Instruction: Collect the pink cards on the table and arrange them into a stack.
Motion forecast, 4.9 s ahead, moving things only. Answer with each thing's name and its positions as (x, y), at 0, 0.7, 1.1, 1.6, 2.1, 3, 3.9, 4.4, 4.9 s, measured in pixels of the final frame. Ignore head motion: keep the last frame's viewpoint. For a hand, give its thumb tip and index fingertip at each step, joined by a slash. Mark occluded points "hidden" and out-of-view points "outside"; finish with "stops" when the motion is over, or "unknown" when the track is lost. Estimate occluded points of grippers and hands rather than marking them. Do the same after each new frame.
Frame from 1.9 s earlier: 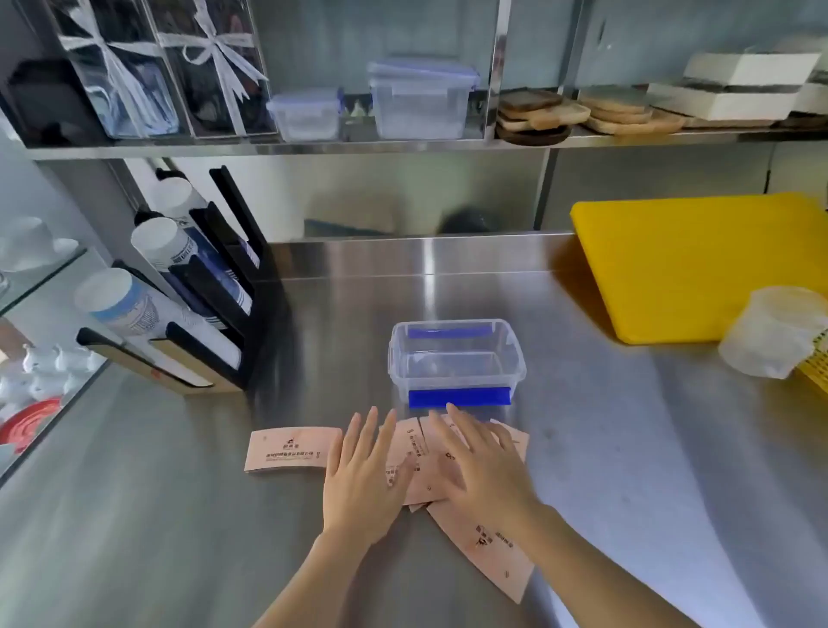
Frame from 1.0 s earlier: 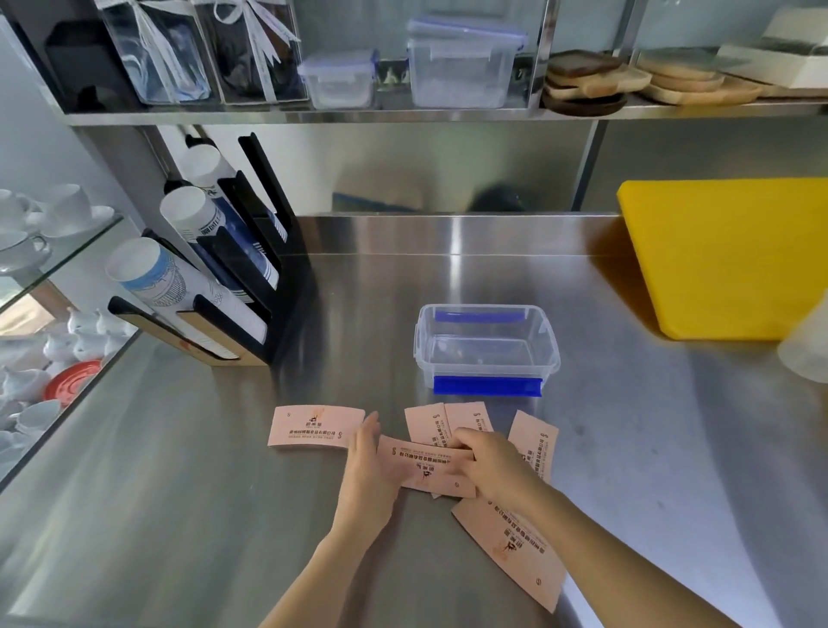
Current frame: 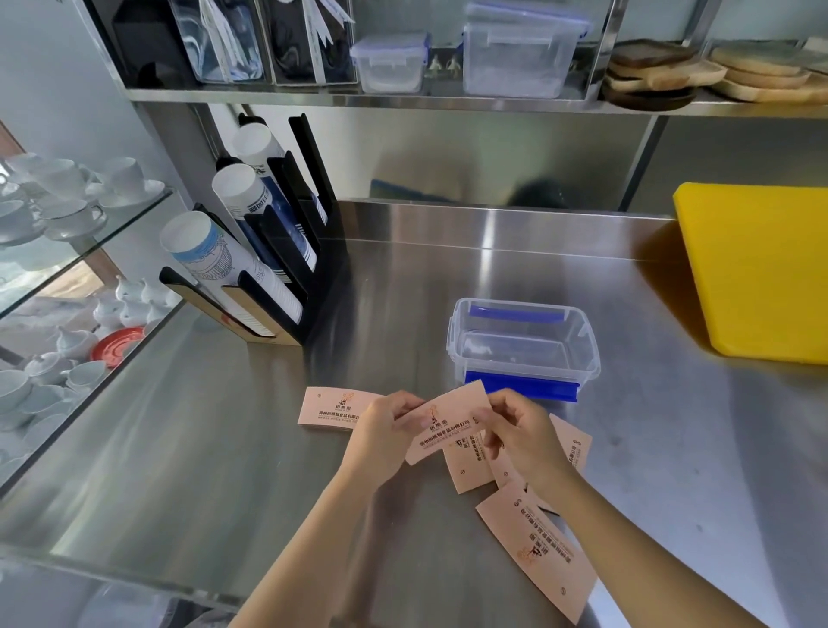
pink card: (445, 420) (458, 418) (455, 419) (471, 424) (450, 422) (407, 405) (439, 429) (429, 415) (427, 416)
pink card: (538, 546) (548, 554) (490, 456) hidden hidden hidden hidden hidden hidden
pink card: (466, 460) (466, 460) (466, 460) (466, 460) (466, 460) (449, 388) hidden hidden hidden
pink card: (502, 466) (502, 466) (502, 466) (502, 466) (502, 466) (502, 466) (502, 466) (482, 430) (470, 442)
left hand: (427, 413)/(437, 411) (434, 411)/(446, 405) (430, 414)/(446, 408) (447, 421)/(456, 407) (412, 420)/(428, 409) (376, 411)/(388, 394) (409, 429)/(420, 408) (398, 424)/(404, 403) (393, 424)/(401, 401)
right hand: (474, 405)/(473, 409) (521, 533)/(508, 486) (499, 438)/(524, 422) (489, 421)/(504, 402) (494, 396)/(483, 391) (467, 397)/(479, 395) (451, 419)/(463, 412) (482, 433)/(493, 398) (485, 444)/(487, 433)

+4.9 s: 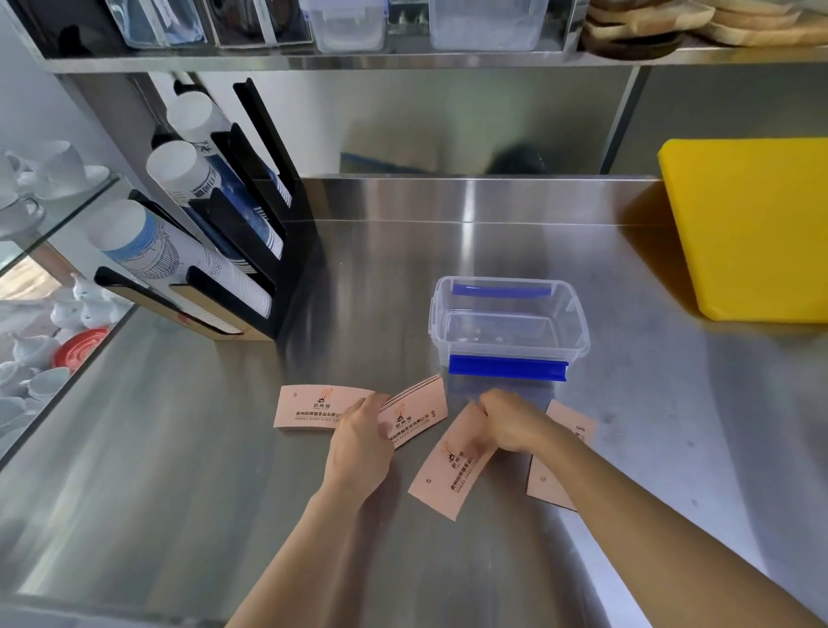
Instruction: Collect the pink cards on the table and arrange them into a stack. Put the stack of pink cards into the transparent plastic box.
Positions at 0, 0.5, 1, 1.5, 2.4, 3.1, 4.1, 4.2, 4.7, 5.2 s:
pink card: (411, 412) (444, 419) (457, 428) (468, 415) (475, 420) (467, 414) (322, 395) (320, 395) (325, 402) (321, 413)
pink card: (560, 453) (560, 453) (566, 465) (543, 487) hidden hidden hidden hidden hidden hidden
small stack of pink cards: (322, 407) (322, 407) (322, 407) (322, 407) (322, 407) (322, 407) (322, 407) (322, 407) (321, 426) hidden
left hand: (377, 423)/(384, 397) (420, 418)/(417, 401) (431, 426)/(435, 408) (438, 413)/(449, 396) (445, 427)/(431, 391) (423, 419)/(426, 426) (275, 398)/(287, 394) (275, 399)/(287, 397) (287, 397)/(279, 404) (305, 435)/(305, 409)
right hand: (475, 434)/(476, 423) (469, 415)/(470, 392) (519, 462)/(530, 386) (547, 454)/(559, 442) (508, 421)/(510, 410) (516, 419)/(503, 414) (361, 392)/(365, 403) (357, 394)/(361, 404) (347, 398)/(371, 411) (347, 427)/(373, 386)

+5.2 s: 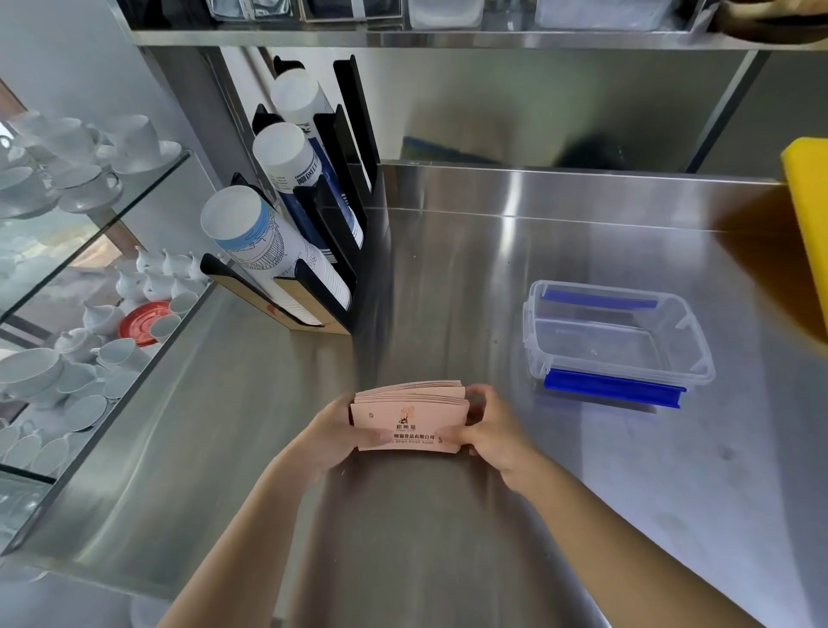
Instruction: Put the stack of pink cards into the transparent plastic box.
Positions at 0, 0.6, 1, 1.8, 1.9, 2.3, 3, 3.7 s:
pink card: (409, 418) (435, 416) (435, 417) (432, 420) (435, 420) (493, 369) (619, 309) (607, 333)
left hand: (399, 444)/(391, 413) (421, 443)/(406, 392) (422, 440)/(409, 398) (394, 446)/(401, 409) (397, 447)/(400, 410) (458, 390)/(439, 359) (581, 309)/(559, 313) (563, 339)/(570, 334)
right hand: (435, 436)/(459, 393) (462, 436)/(467, 399) (469, 432)/(473, 394) (471, 432)/(473, 403) (476, 432)/(477, 405) (538, 383)/(543, 359) (667, 333)/(692, 330) (658, 341)/(649, 334)

